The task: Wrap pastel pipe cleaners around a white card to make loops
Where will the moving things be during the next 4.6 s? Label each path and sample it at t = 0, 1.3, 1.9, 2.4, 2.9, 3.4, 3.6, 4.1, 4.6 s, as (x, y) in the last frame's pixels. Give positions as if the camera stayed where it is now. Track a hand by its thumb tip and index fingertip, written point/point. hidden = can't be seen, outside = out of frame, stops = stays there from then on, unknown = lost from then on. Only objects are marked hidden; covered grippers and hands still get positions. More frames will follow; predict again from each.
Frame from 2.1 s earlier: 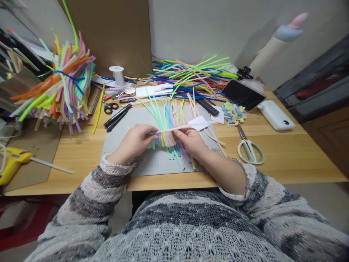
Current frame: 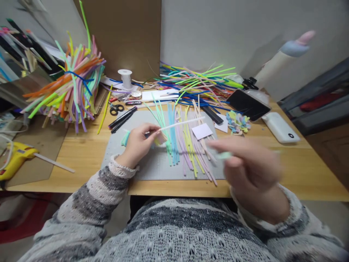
white pipe cleaner strung with pastel loops: (159, 135) (175, 144) (178, 143) (177, 144) (176, 145) (175, 145) (176, 145) (171, 148) (171, 149)
mint green pipe cleaner: (191, 152) (173, 142) (171, 147) (169, 148) (168, 148) (168, 148) (168, 149) (178, 144) (177, 144)
left hand: (159, 132)/(160, 131) (177, 138)/(176, 139) (181, 137)/(179, 138) (179, 139)/(178, 139) (179, 139)/(178, 138) (179, 138)/(177, 140) (179, 138)/(177, 140) stops
right hand: (215, 157)/(205, 149) (178, 143)/(174, 142) (182, 141)/(179, 142) (181, 141)/(180, 142) (179, 142)/(179, 140) (178, 142)/(177, 142) stops

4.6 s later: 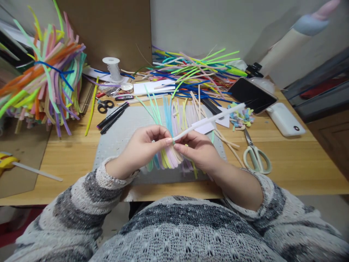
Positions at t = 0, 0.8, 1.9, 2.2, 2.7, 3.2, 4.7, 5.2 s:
white pipe cleaner strung with pastel loops: (168, 154) (170, 156) (177, 161) (176, 161) (173, 159) (176, 156) (171, 156) (169, 160)
mint green pipe cleaner: (174, 147) (176, 147) (188, 127) (188, 131) (186, 132) (168, 109) (173, 112) (160, 91)
pale peach pipe cleaner: (226, 141) (226, 141) (226, 141) (226, 141) (226, 141) (217, 51) (204, 140) (204, 140)
left hand: (174, 141)/(171, 142) (175, 146)/(171, 150) (177, 155)/(176, 158) (177, 152)/(174, 154) (169, 154)/(170, 158) (172, 154)/(175, 158) (173, 145)/(167, 143) (175, 149)/(165, 143)
right hand: (174, 147)/(174, 144) (176, 147)/(175, 150) (181, 157)/(178, 158) (181, 158)/(178, 158) (181, 150)/(171, 146) (177, 148)/(171, 148) (175, 152)/(170, 150) (174, 154)/(170, 155)

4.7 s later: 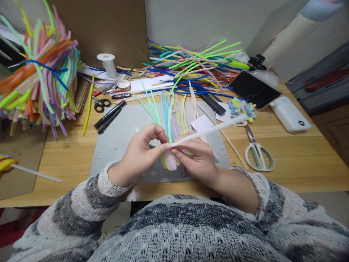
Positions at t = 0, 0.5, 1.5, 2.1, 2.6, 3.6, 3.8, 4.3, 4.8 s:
white pipe cleaner strung with pastel loops: (169, 156) (167, 159) (166, 155) (164, 157) (167, 156) (173, 150) (169, 153) (165, 155) (165, 156)
mint green pipe cleaner: (170, 109) (155, 87) (153, 112) (152, 115) (140, 109) (173, 198) (122, 191) (148, 200) (154, 205)
left hand: (171, 144)/(164, 142) (173, 149)/(163, 142) (171, 145)/(168, 148) (170, 148)/(168, 151) (172, 146)/(168, 145) (172, 147)/(176, 146) (170, 139)/(169, 139) (173, 145)/(169, 143) (171, 145)/(166, 143)
right hand: (173, 151)/(168, 150) (172, 154)/(168, 154) (171, 146)/(170, 144) (169, 147)/(170, 145) (170, 146)/(171, 146) (174, 140)/(179, 142) (172, 143)/(173, 144) (171, 145)/(172, 146) (172, 146)/(170, 146)

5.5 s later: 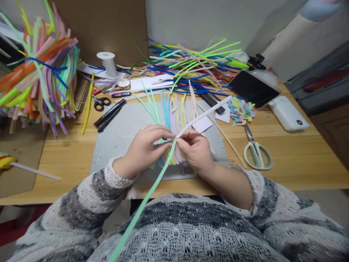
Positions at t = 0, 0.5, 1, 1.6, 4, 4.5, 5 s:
white pipe cleaner strung with pastel loops: (172, 153) (173, 150) (164, 155) (163, 155) (155, 148) (170, 147) (167, 143)
mint green pipe cleaner: (148, 195) (137, 192) (157, 201) (180, 198) hidden (202, 162) (200, 171)
left hand: (173, 144)/(175, 139) (174, 143)/(174, 144) (172, 140)/(169, 138) (172, 143)/(169, 144) (161, 140)/(159, 142) (182, 132)/(176, 135) (179, 128)/(176, 131)
right hand: (176, 139)/(177, 141) (174, 138)/(177, 139) (170, 142)/(172, 142) (169, 145)/(175, 145) unknown

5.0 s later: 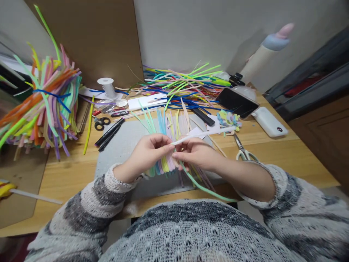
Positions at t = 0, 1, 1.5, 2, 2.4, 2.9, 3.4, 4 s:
white pipe cleaner strung with pastel loops: (166, 160) (166, 162) (162, 158) (171, 153) (171, 153) (170, 161) (169, 164) (171, 161)
mint green pipe cleaner: (197, 184) (191, 184) (186, 179) (193, 176) (194, 183) (191, 186) (189, 188) (191, 183)
left hand: (176, 146)/(173, 148) (176, 148)/(173, 150) (171, 144)/(168, 146) (175, 145)/(174, 144) (174, 145)/(172, 146) (176, 150)/(174, 153) (176, 154)/(172, 158) (177, 150)/(175, 154)
right hand: (171, 154)/(173, 152) (182, 145)/(181, 144) (212, 125)/(211, 124) (175, 144)/(175, 146) (174, 148)/(178, 147) (176, 149)/(178, 147) (174, 155)/(177, 153) (178, 148)/(181, 147)

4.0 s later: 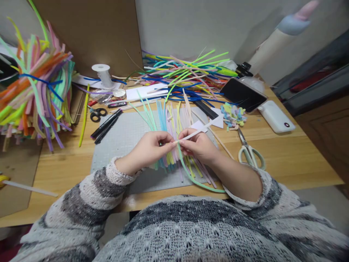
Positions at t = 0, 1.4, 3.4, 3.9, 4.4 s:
white pipe cleaner strung with pastel loops: (170, 155) (169, 158) (162, 160) (165, 159) (166, 159)
mint green pipe cleaner: (191, 179) (192, 182) (196, 193) (198, 192) (196, 190)
right hand: (178, 141)/(181, 141) (175, 148)/(179, 145) (174, 150)/(176, 152) stops

